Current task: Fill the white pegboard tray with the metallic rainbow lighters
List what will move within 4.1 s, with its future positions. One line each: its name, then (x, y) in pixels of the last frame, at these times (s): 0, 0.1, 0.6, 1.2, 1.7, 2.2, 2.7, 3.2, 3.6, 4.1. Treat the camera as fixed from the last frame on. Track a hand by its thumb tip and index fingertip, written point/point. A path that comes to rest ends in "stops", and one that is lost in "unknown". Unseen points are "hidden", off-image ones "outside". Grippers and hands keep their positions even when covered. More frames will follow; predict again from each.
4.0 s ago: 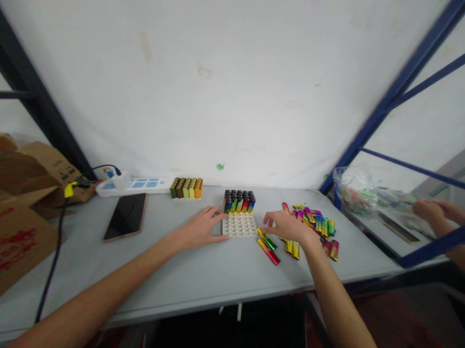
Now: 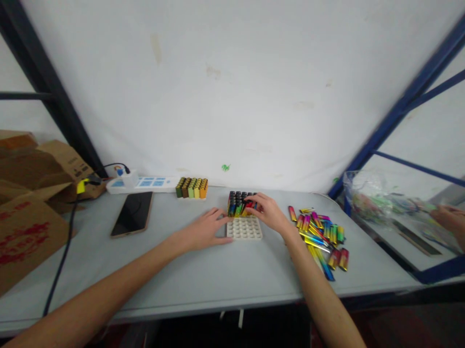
pink and gold metallic lighter: (292, 214) (292, 214) (292, 214) (292, 214) (283, 208) (273, 196) (265, 203) (252, 210) stops
right hand: (248, 208)/(244, 201) (248, 209)/(244, 200) (248, 209)/(246, 203) (260, 198)/(257, 192) (286, 207)/(285, 203) (271, 198)/(273, 192) (264, 201)/(265, 194) (254, 210)/(252, 205) (256, 208)/(252, 205) (278, 195)/(276, 194)

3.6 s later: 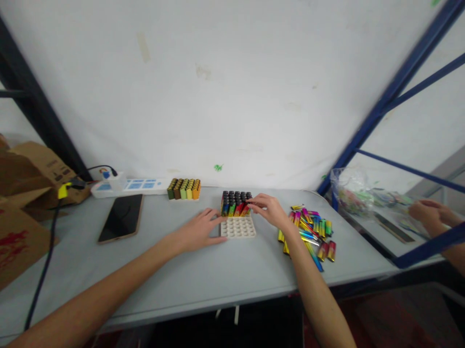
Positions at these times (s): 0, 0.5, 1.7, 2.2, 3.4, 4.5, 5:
silver and gold metallic lighter: hidden (276, 196) (265, 207) (263, 204) (265, 200) (250, 211) (250, 211)
magenta and gold metallic lighter: hidden hidden hidden hidden (301, 212) (284, 210) (280, 206)
right hand: (249, 207)/(245, 204) (270, 193)/(268, 192) (264, 206)/(262, 195) (263, 205)/(259, 193) (263, 195)/(261, 194) (283, 213)/(280, 207) (275, 210)/(276, 202)

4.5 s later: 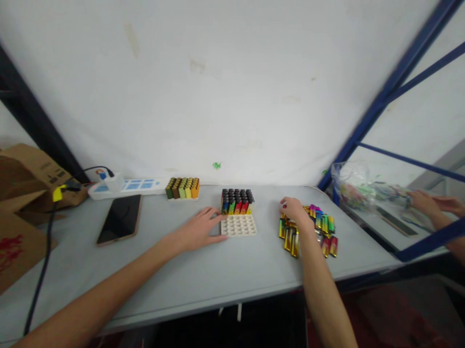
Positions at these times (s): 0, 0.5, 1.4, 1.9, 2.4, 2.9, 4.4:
magenta and gold metallic lighter: (284, 206) (281, 202) (244, 209) (226, 211) stops
crimson and gold metallic lighter: hidden (277, 209) (277, 209) (277, 209) (277, 209) (277, 209) (269, 203)
left hand: (227, 237)/(228, 219) (226, 236)/(227, 220) (228, 237)/(226, 218) (230, 238)/(219, 224) (230, 238)/(222, 222) (229, 239)/(222, 221) (227, 236)/(220, 233)
right hand: (283, 209)/(281, 204) (275, 206)/(276, 198) (239, 207)/(240, 201) (225, 209)/(228, 204) (222, 210)/(227, 207) (220, 212)/(227, 203) (269, 205)/(269, 203)

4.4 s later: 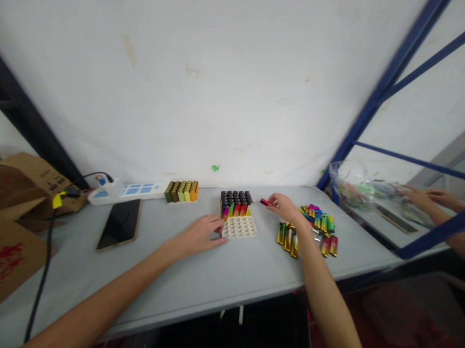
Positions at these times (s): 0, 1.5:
crimson and gold metallic lighter: (268, 204) (234, 212)
right hand: (268, 206)/(269, 204) (233, 212)/(230, 203)

